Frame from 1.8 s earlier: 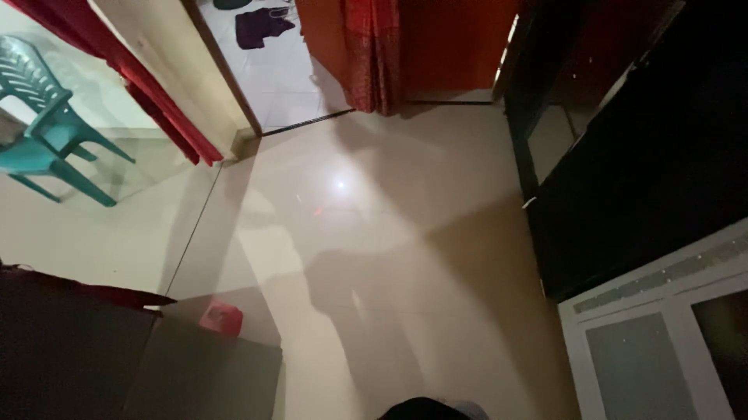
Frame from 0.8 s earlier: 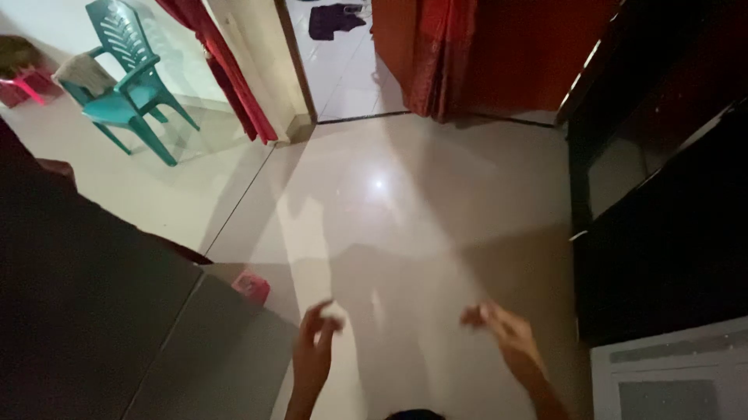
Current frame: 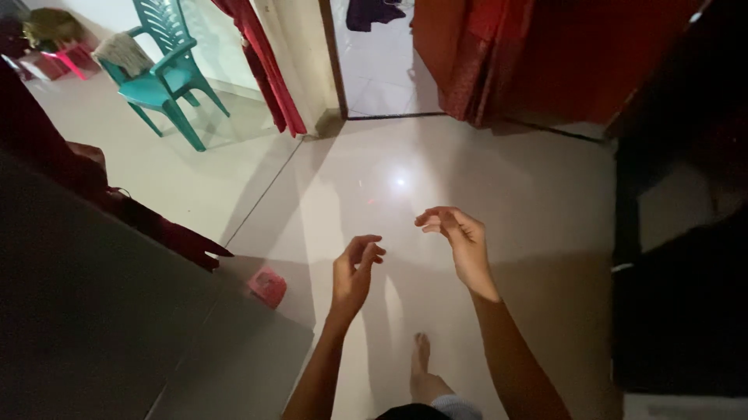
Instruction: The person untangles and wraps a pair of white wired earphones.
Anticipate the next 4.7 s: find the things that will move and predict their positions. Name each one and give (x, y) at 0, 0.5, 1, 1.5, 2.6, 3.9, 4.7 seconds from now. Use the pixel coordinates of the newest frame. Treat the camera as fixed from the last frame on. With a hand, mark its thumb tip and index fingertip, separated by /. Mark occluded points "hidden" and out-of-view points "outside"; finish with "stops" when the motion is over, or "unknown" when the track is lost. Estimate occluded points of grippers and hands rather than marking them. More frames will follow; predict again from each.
left hand: (374, 245)/(380, 239) (407, 160)/(439, 164) (332, 100)/(314, 87) (262, 52)/(259, 45) (125, 35)/(127, 25) outside outside
right hand: (444, 209)/(425, 216) (391, 116)/(377, 124) (362, 53)/(353, 57) (283, 25)/(277, 29) (120, 5)/(116, 6) outside outside

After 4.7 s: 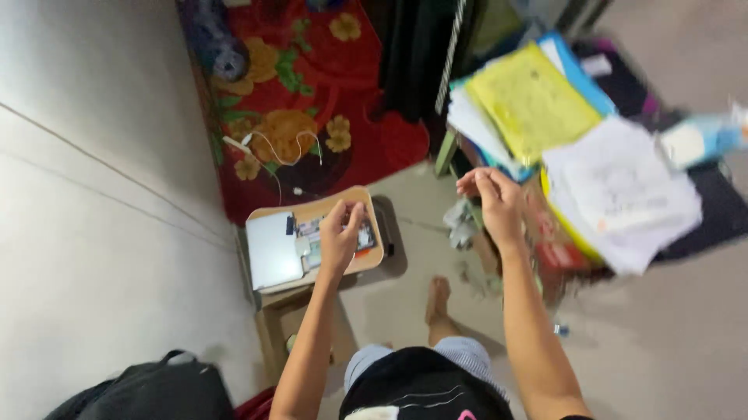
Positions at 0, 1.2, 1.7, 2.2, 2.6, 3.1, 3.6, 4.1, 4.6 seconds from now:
left hand: (358, 202)/(363, 204) (299, 29)/(299, 52) (242, 43)/(250, 62) (219, 32)/(232, 42) (217, 46)/(230, 51) (224, 73)/(229, 77) (249, 85)/(252, 86) (279, 124)/(279, 126) (294, 170)/(296, 172)
right hand: (480, 169)/(465, 176) outside outside outside (185, 15)/(190, 23) (185, 66)/(190, 73) (213, 96)/(220, 100) (249, 136)/(255, 139) (281, 182)/(286, 184)

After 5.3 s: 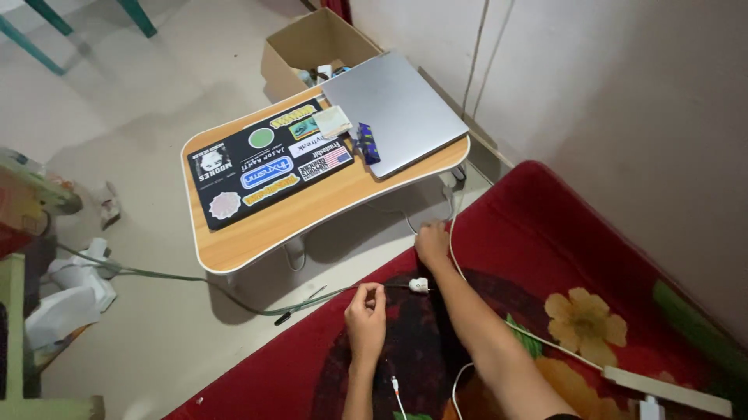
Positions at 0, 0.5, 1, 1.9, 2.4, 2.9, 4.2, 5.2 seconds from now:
white cable with a turquoise end: (413, 229) (398, 284) (412, 255) outside hidden hidden hidden hidden
left hand: (380, 288)/(380, 290) (376, 279)/(378, 280) (397, 292)/(405, 289) (219, 98)/(253, 117) unknown
right hand: (415, 238)/(421, 225) (409, 285)/(414, 285) (438, 256)/(426, 262) outside unknown

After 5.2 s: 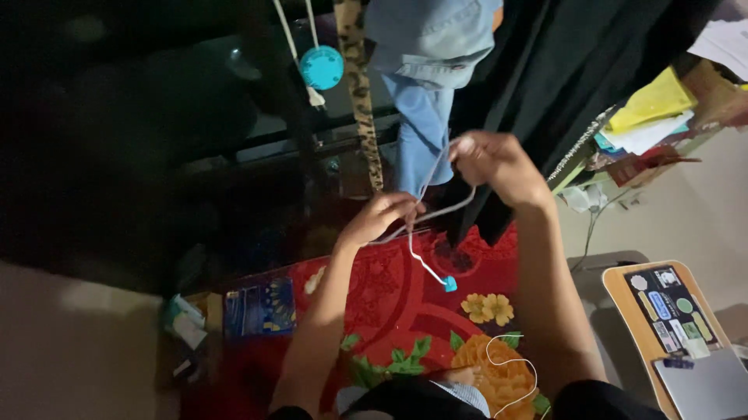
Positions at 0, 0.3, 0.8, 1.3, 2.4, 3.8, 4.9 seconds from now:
white cable with a turquoise end: (439, 163) (433, 144) (412, 148) (417, 138) (405, 177) (419, 192) (394, 183)
left hand: (414, 203)/(422, 209) (391, 190)/(398, 204) (393, 153)/(406, 166) (391, 150)/(410, 138) (382, 180)/(411, 174) (419, 190)/(428, 177) (390, 184)/(399, 163)
right hand: (455, 156)/(446, 166) (456, 138)/(447, 139) (428, 156)/(427, 147) (449, 162)/(442, 146) (417, 196)/(411, 183) (429, 211)/(428, 201) (408, 235)/(403, 226)

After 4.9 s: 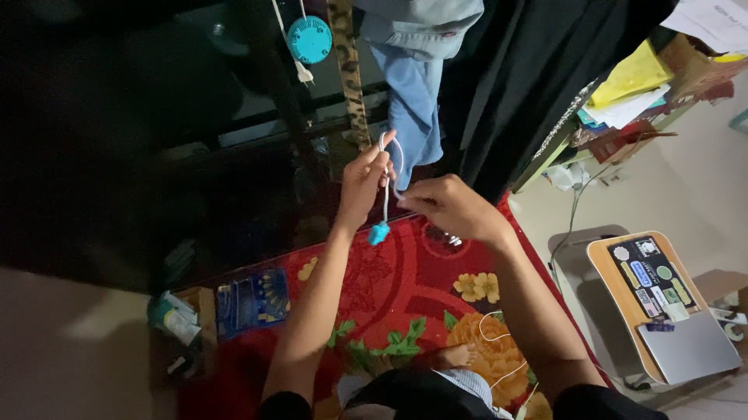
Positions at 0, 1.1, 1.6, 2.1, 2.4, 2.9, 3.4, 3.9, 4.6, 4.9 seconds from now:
white cable with a turquoise end: (390, 152) (415, 180) (423, 177) (399, 157) (402, 163) (417, 184) (414, 184) (401, 155) (385, 153) (409, 185)
left hand: (386, 154)/(393, 133) (396, 191)/(394, 212) (413, 182)/(424, 190) (398, 156)/(413, 148) (398, 160)/(406, 158) (411, 182)/(416, 191) (404, 181)/(429, 182) (379, 155)/(407, 152) (384, 151)/(398, 147) (404, 170)/(403, 172)
right hand: (407, 202)/(402, 194) (437, 180)/(431, 181) (434, 187)/(440, 210) (406, 198)/(409, 192) (416, 194)/(412, 196) (428, 178)/(428, 174) (434, 175)/(432, 183) (431, 159)/(430, 156) (410, 190)/(413, 183) (419, 191)/(422, 183)

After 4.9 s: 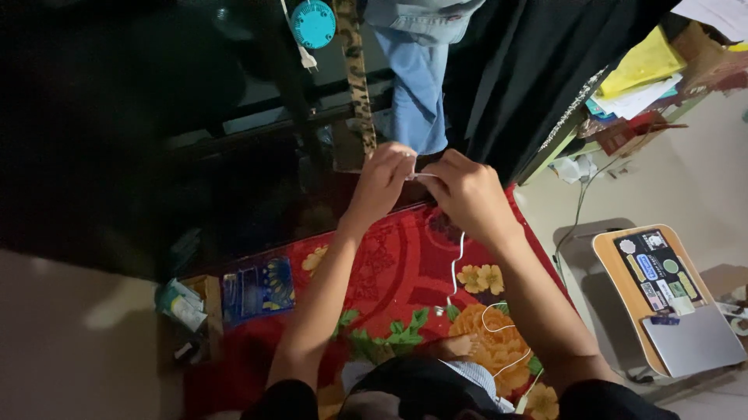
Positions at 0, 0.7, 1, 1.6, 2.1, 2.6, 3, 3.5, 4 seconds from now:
white cable with a turquoise end: (413, 173) (407, 168) (395, 162) (366, 165) (318, 143) (303, 128) (290, 126) (253, 102) (163, 107)
left hand: (408, 157)/(407, 160) (390, 151)/(418, 164) (377, 145)/(389, 168) (348, 156)/(376, 156) (310, 143)/(327, 137) (300, 128)/(302, 128) (282, 127)/(288, 127) (247, 101)/(252, 98) (158, 109)/(162, 103)
right hand: (423, 179)/(426, 171) (420, 178)/(412, 180) (392, 176)/(388, 157) (369, 170)/(362, 165) (328, 138)/(318, 136) (308, 123)/(296, 118) (293, 123)/(282, 122) (258, 90)/(251, 96) (159, 106)/(152, 99)

